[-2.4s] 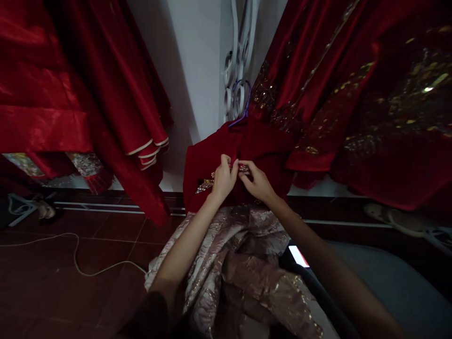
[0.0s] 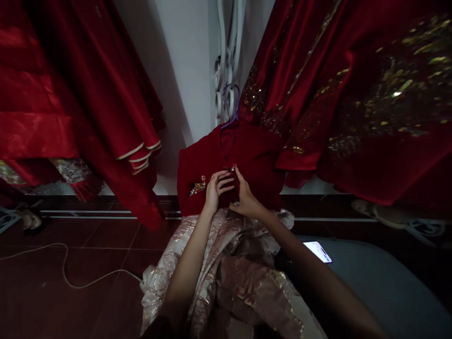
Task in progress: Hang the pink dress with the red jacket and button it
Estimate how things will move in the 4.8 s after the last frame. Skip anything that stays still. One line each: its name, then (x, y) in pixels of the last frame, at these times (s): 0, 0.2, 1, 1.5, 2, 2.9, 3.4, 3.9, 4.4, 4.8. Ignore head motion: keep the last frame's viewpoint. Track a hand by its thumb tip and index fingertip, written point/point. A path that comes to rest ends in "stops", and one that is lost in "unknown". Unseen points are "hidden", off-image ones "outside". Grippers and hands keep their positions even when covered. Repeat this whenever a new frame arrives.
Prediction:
left hand: (216, 174)/(227, 172) (217, 175)/(229, 171) (197, 184)/(200, 182) (206, 182)/(203, 179) (208, 183)/(206, 178) (211, 195)/(208, 190) (216, 205)/(213, 199) (215, 204)/(215, 200) stops
right hand: (233, 200)/(237, 170) (245, 195)/(241, 171) (224, 190)/(225, 182) (210, 181)/(208, 177) (212, 180)/(210, 178) (229, 189)/(224, 189) (242, 196)/(238, 192) (238, 198)/(240, 193) (223, 204)/(227, 199) (221, 199)/(219, 196)

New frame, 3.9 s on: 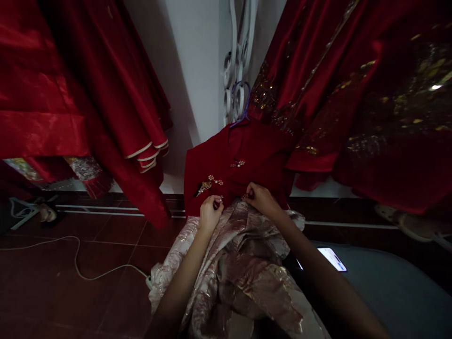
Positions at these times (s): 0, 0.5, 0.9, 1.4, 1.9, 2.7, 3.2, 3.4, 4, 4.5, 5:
left hand: (221, 205)/(222, 201) (223, 206)/(222, 202) (223, 205)/(224, 200) (223, 206)/(223, 202) (224, 207)/(224, 204) (225, 208)/(225, 206) (225, 209)/(223, 204) (226, 208)/(226, 206) (225, 204)/(223, 204) (223, 197)/(223, 201) (215, 184)/(217, 180)
right hand: (245, 200)/(247, 195) (230, 206)/(234, 201) (228, 201)/(226, 198) (228, 202)/(225, 200) (228, 202)/(225, 200) (230, 204)/(228, 201) (244, 211)/(241, 211) (235, 207)/(231, 201) (231, 206)/(230, 201) (233, 211)/(233, 204) (238, 214)/(237, 208)

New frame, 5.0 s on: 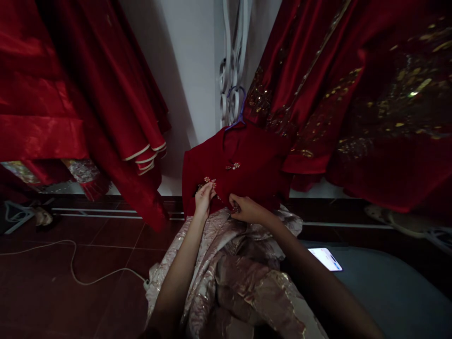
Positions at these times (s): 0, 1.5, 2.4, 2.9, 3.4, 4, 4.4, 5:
red jacket: (235, 169) (236, 171) (239, 149) (231, 155) (191, 200) stops
pink brocade dress: (226, 270) (226, 270) (226, 270) (226, 270) (230, 247) stops
left hand: (212, 185)/(214, 181) (232, 167)/(237, 167) (208, 160)/(201, 141) (187, 153)/(188, 155) (200, 189)/(196, 179) (201, 153)/(202, 153) (195, 151)/(198, 151) (189, 163)/(191, 162)
right hand: (234, 215)/(233, 208) (246, 186)/(243, 180) (271, 141)/(271, 145) unknown

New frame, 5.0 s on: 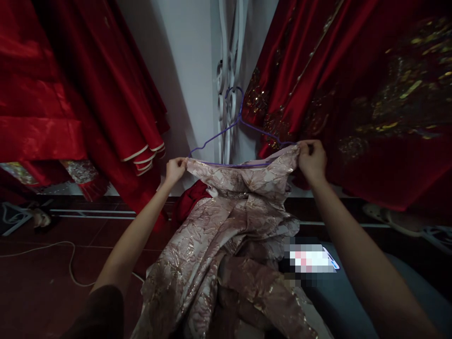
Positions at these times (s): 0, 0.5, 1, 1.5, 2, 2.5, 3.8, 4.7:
purple hanger: (239, 137) (234, 138) (225, 141) (225, 139) (238, 140) (240, 140) (238, 137) (238, 137)
left hand: (188, 164)/(190, 163) (239, 180)/(238, 179) (225, 188)/(225, 190) (222, 188)/(221, 191) (248, 183)/(248, 185) (189, 172)/(191, 173) (198, 147)/(199, 147) (202, 184)/(198, 187)
right hand: (301, 147)/(299, 146) (270, 180)/(269, 182) (284, 173)/(283, 171) (271, 160)/(270, 160) (269, 144)/(269, 139) (274, 135)/(271, 141) (272, 136)/(270, 144) (272, 137)/(270, 145)

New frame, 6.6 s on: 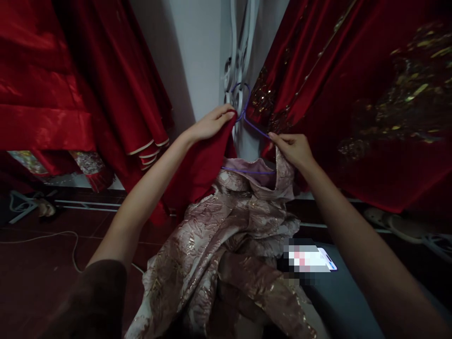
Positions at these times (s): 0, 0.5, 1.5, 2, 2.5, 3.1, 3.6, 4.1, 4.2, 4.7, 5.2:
red jacket: (201, 165) (203, 173) (195, 173) (197, 172) (203, 171) (209, 169) (219, 161) (237, 158) (238, 157) (239, 159) (237, 164)
left hand: (224, 112)/(219, 118) (223, 137)/(220, 141) (221, 135)/(221, 140) (220, 136)/(220, 140) (220, 134)/(219, 142) (213, 145)/(207, 151) (216, 150)/(213, 151) (220, 152)/(216, 152) (222, 153)/(218, 153) (225, 152)/(215, 149) (236, 172)/(235, 172)
right hand: (269, 137)/(268, 148) (247, 142)/(246, 146) (235, 151)/(230, 158) (237, 146)/(230, 147) (238, 161)/(233, 159) (250, 150)/(251, 147) (306, 147)/(309, 136) (283, 158)/(292, 149) (284, 152)/(295, 144) (243, 166)/(243, 163) (241, 176)/(241, 172)

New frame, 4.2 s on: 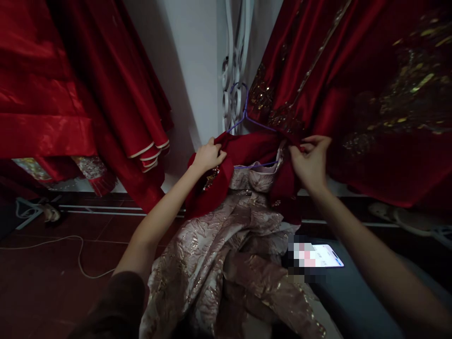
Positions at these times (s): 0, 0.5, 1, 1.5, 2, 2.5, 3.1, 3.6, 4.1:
red jacket: (240, 155) (241, 158) (239, 164) (241, 164) stops
left hand: (224, 152)/(220, 152) (227, 151)/(217, 148) (238, 170)/(237, 170) (234, 169)/(226, 163) (239, 174)/(230, 168) (238, 173)/(234, 170) (236, 174)/(235, 170) (237, 174)/(233, 169) (235, 175)/(237, 169)
right hand: (288, 149)/(298, 140) (246, 164)/(245, 161) (244, 175)/(244, 171) (243, 171)/(244, 165) (245, 167)/(243, 163) (243, 170)/(241, 166) stops

